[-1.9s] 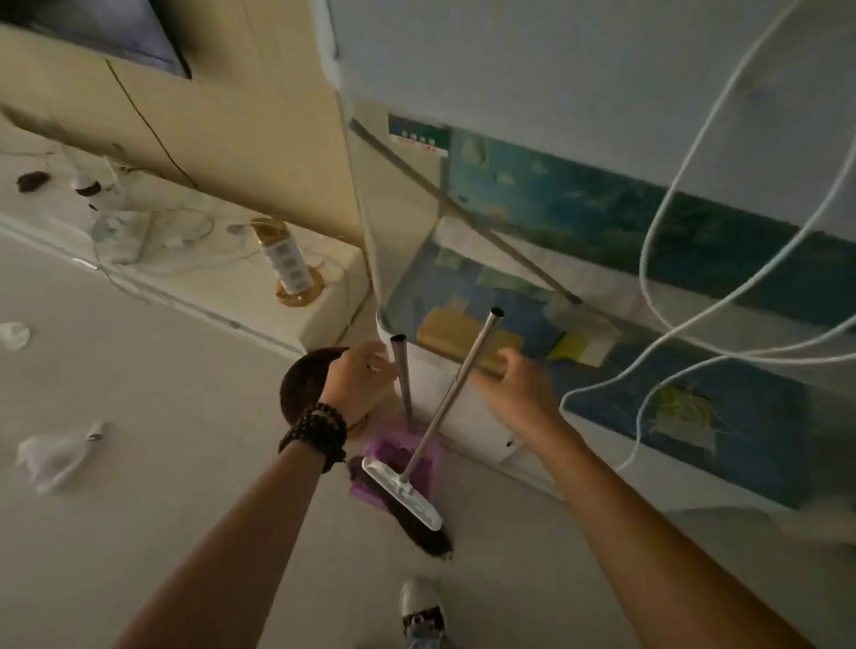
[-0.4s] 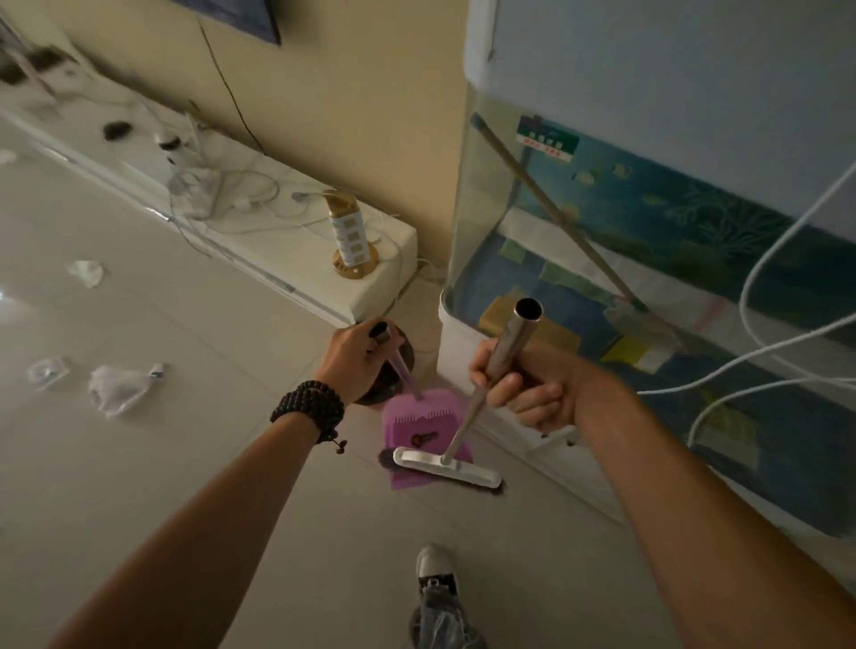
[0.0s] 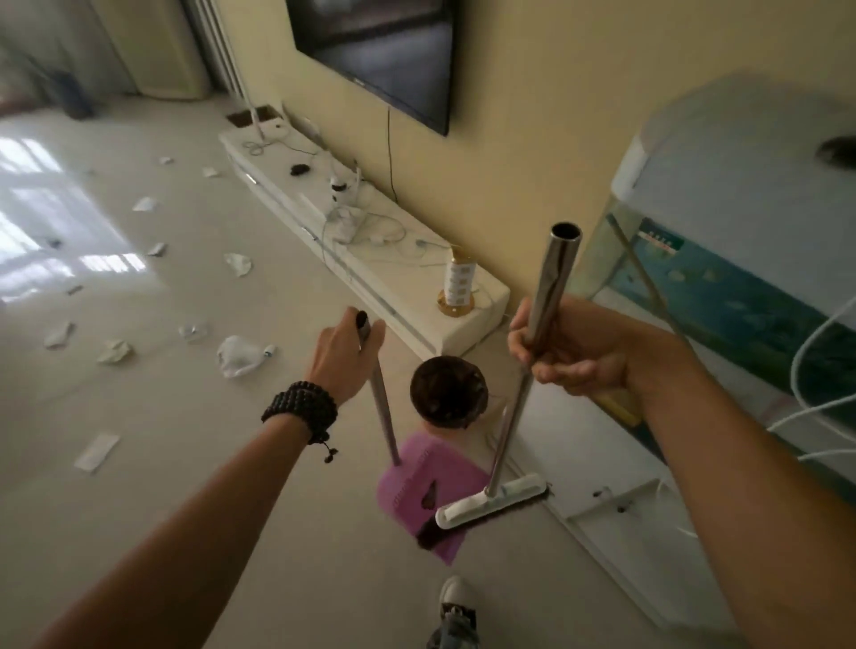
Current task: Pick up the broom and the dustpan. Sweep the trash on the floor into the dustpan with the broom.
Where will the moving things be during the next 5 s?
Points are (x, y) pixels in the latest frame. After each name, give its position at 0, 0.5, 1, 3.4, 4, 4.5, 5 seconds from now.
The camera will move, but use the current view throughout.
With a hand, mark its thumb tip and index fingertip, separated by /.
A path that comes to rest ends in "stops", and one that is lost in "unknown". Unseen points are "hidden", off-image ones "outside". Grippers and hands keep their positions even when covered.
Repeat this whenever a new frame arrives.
broom with white head and metal handle: (504, 442) (277, 438) (209, 308) outside outside outside outside
pink long-handled dustpan: (431, 492) (184, 513) (144, 424) (2, 377) outside outside outside
crumpled white plastic bag: (242, 356) (242, 356) (242, 356) (100, 436) (8, 521) (38, 491) (65, 403)
left hand: (380, 321)/(364, 340) (101, 414)/(96, 449) (28, 357)/(30, 377) outside outside outside outside
right hand: (511, 332)/(523, 358) (290, 383)/(269, 375) (244, 318)/(232, 318) outside outside outside outside

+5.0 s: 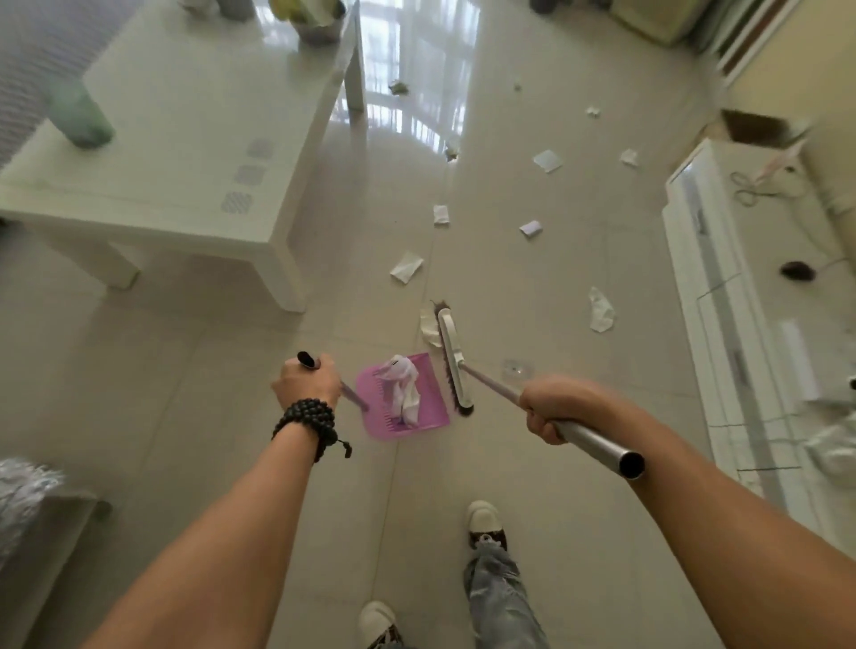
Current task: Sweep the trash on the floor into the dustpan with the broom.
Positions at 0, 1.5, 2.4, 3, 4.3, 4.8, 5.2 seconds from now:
broom with white head and metal handle: (492, 384) (545, 251) (469, 216) (479, 146) (483, 77) (505, 74) (505, 65)
pink long-handled dustpan: (400, 397) (470, 276) (416, 239) (400, 193) (414, 139) (443, 107) (461, 94)
crumpled white plastic bag: (400, 385) (464, 266) (416, 227) (389, 183) (407, 128) (440, 95) (463, 84)
crumpled cream paper: (429, 328) (429, 328) (435, 209) (410, 185) (414, 139) (443, 106) (464, 94)
folded white paper: (407, 268) (407, 268) (407, 268) (407, 268) (415, 256) (422, 237) (438, 234)
left hand: (322, 358)/(334, 376) (399, 246)/(407, 258) (368, 215)/(373, 232) (329, 168)/(340, 182) (357, 113)/(362, 133) (395, 67)/(396, 86) (426, 63)/(427, 77)
right hand: (532, 407)/(525, 414) (568, 265)/(564, 274) (488, 223)/(487, 218) (499, 160)/(495, 168) (498, 86)/(496, 91) (517, 84)/(515, 88) (516, 71)/(515, 71)

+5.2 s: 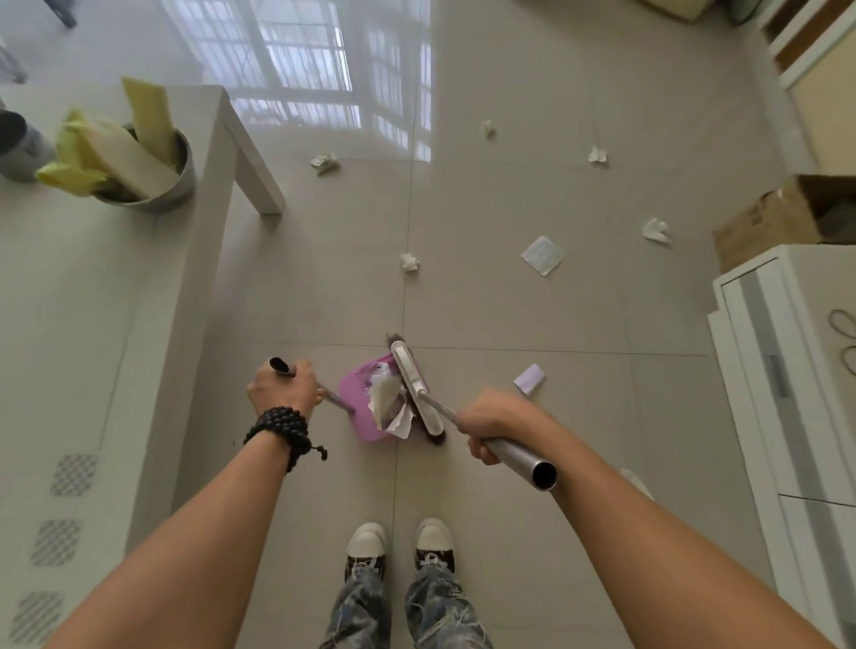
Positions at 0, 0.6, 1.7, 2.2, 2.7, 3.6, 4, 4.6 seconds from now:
broom with white head and metal handle: (447, 413) (616, 435) (710, 494) (656, 448) (599, 358) (495, 120) (570, 134) (483, 117)
pink long-handled dustpan: (379, 397) (501, 400) (613, 411) (594, 404) (524, 335) (358, 175) (375, 170) (437, 136)
crumpled white plastic bag: (380, 373) (504, 378) (622, 393) (599, 392) (523, 320) (351, 161) (369, 156) (435, 127)
crumpled cream paper: (384, 397) (506, 399) (620, 413) (601, 411) (531, 335) (364, 181) (377, 176) (449, 135)
long crumpled white tissue: (637, 482) (637, 482) (619, 419) hidden hidden (402, 233) (402, 233) (462, 227)
folded white paper: (400, 422) (477, 427) (536, 444) (522, 449) (497, 390) (398, 277) (397, 275) (462, 260)
left hand: (301, 362)/(309, 381) (445, 332)/(440, 355) (571, 328)/(576, 340) (561, 333)/(556, 349) (446, 269)/(450, 291) (265, 156)/(275, 161) (288, 122)/(291, 139) (383, 106)/(389, 128)
right hand: (472, 428)/(468, 441) (637, 494)/(620, 494) (713, 522)/(695, 517) (673, 479)/(651, 476) (622, 388)/(615, 392) (524, 132)/(520, 141) (588, 147)/(585, 161) (501, 127)/(499, 140)

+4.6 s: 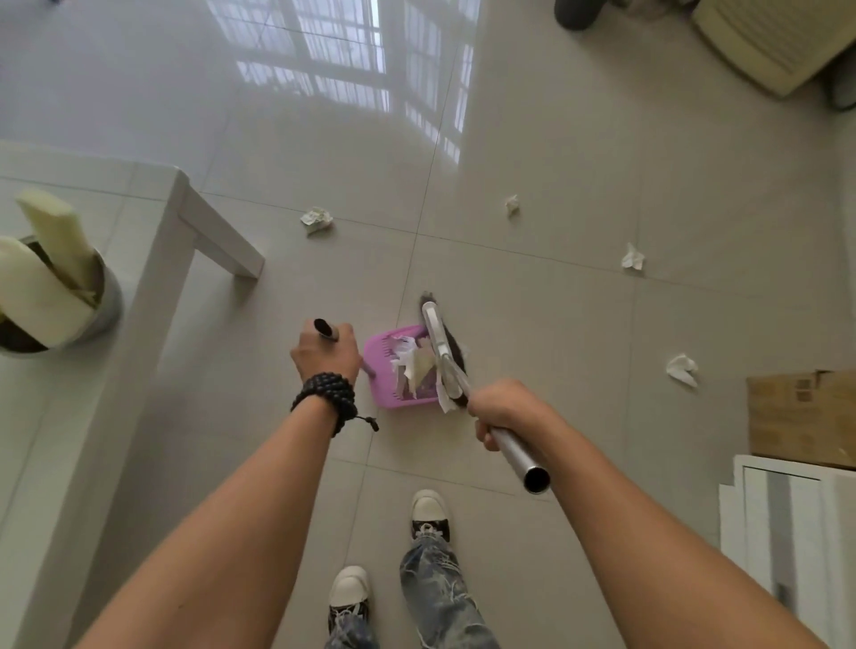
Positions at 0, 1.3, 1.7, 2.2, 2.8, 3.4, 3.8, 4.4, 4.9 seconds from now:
broom with white head and metal handle: (461, 381) (445, 379) (437, 340) (330, 181) (247, 71) (251, 98) (255, 65) outside outside
pink long-handled dustpan: (403, 367) (400, 368) (378, 355) (271, 262) (192, 195) (213, 150) (226, 118) (364, 30) (436, 33)
crumpled white plastic bag: (403, 352) (394, 352) (364, 339) (251, 255) (169, 192) (200, 146) (211, 114) (352, 18) (429, 19)
crumpled cream paper: (419, 368) (404, 379) (386, 359) (286, 269) (207, 197) (226, 145) (239, 129) (374, 39) (439, 45)
left hand: (333, 328)/(341, 344) (339, 335)/(338, 344) (251, 332)/(264, 343) (147, 260)/(172, 273) (102, 207)/(115, 214) (148, 159)/(160, 178) (156, 122)/(166, 135) outside/(299, 19) outside
right hand: (481, 412)/(476, 421) (469, 402)/(458, 404) (471, 355)/(463, 360) (367, 208)/(371, 219) (281, 90)/(285, 103) (276, 98)/(281, 109) (289, 60)/(281, 60) outside (560, 9)/(552, 28)

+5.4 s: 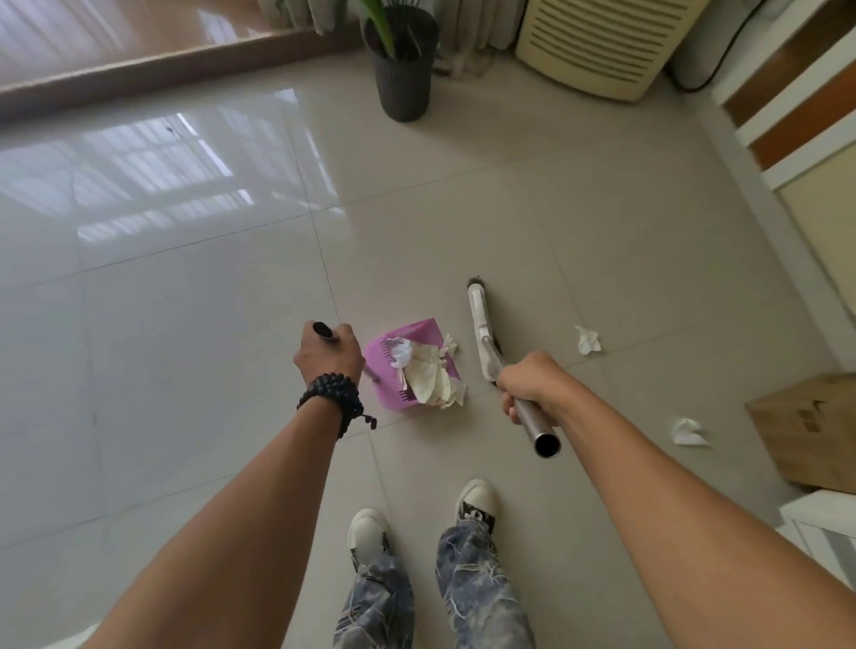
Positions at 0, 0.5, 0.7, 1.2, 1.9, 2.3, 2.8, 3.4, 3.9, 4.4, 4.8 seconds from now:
broom with white head and metal handle: (498, 368) (560, 351) (647, 344) (792, 363) (733, 310) (827, 318) outside outside outside outside hidden
pink long-handled dustpan: (409, 365) (467, 338) (523, 324) (590, 310) (657, 266) (700, 284) (810, 358) (840, 380) outside outside outside
crumpled white plastic bag: (400, 352) (467, 323) (517, 310) (585, 294) (660, 251) (708, 273) (814, 342) (849, 368) outside outside outside
crumpled cream paper: (421, 379) (477, 356) (530, 343) (592, 330) (653, 284) (698, 302) (804, 373) (835, 398) outside outside outside
small crumpled white paper scrap: (588, 340) (588, 340) (588, 340) (588, 340) (590, 337) (591, 335) (648, 370) hidden hidden hidden hidden
left hand: (334, 329)/(337, 345) (399, 296)/(397, 307) (447, 280)/(443, 295) (539, 246)/(526, 263) (630, 200)/(627, 208) (678, 222)/(673, 228) (792, 289)/(793, 293) (843, 314)/(815, 316) outside outside outside
right hand: (508, 390)/(503, 389) (594, 375)/(591, 373) (677, 376)/(676, 375) (801, 414)/(796, 415) (753, 339)/(758, 336) (845, 357)/(850, 350) outside outside outside outside unknown

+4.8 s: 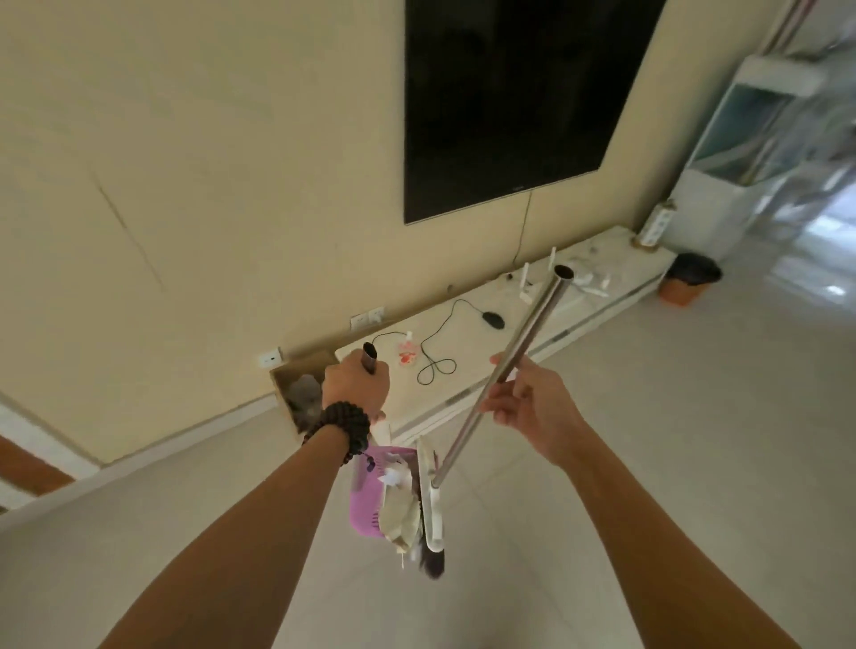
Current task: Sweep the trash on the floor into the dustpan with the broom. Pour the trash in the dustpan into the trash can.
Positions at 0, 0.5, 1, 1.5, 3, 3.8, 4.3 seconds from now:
broom with white head and metal handle: (465, 435) (730, 359) outside outside outside outside outside
pink long-handled dustpan: (385, 492) (626, 416) (747, 325) (814, 250) (819, 159) (803, 163) (815, 154)
crumpled white plastic bag: (393, 476) (635, 406) (758, 317) (822, 247) (819, 156) (808, 163) (820, 155)
crumpled cream paper: (396, 513) (641, 433) (761, 336) (823, 256) (827, 160) (807, 167) (819, 162)
left hand: (374, 365)/(374, 383) (617, 282)/(618, 295) (761, 218)/(753, 233) (827, 173)/(820, 181) (793, 136)/(794, 140) (798, 171)/(797, 173) (816, 158)/(804, 169)
right hand: (509, 386)/(488, 366) (761, 295)/(753, 295) outside outside outside outside outside

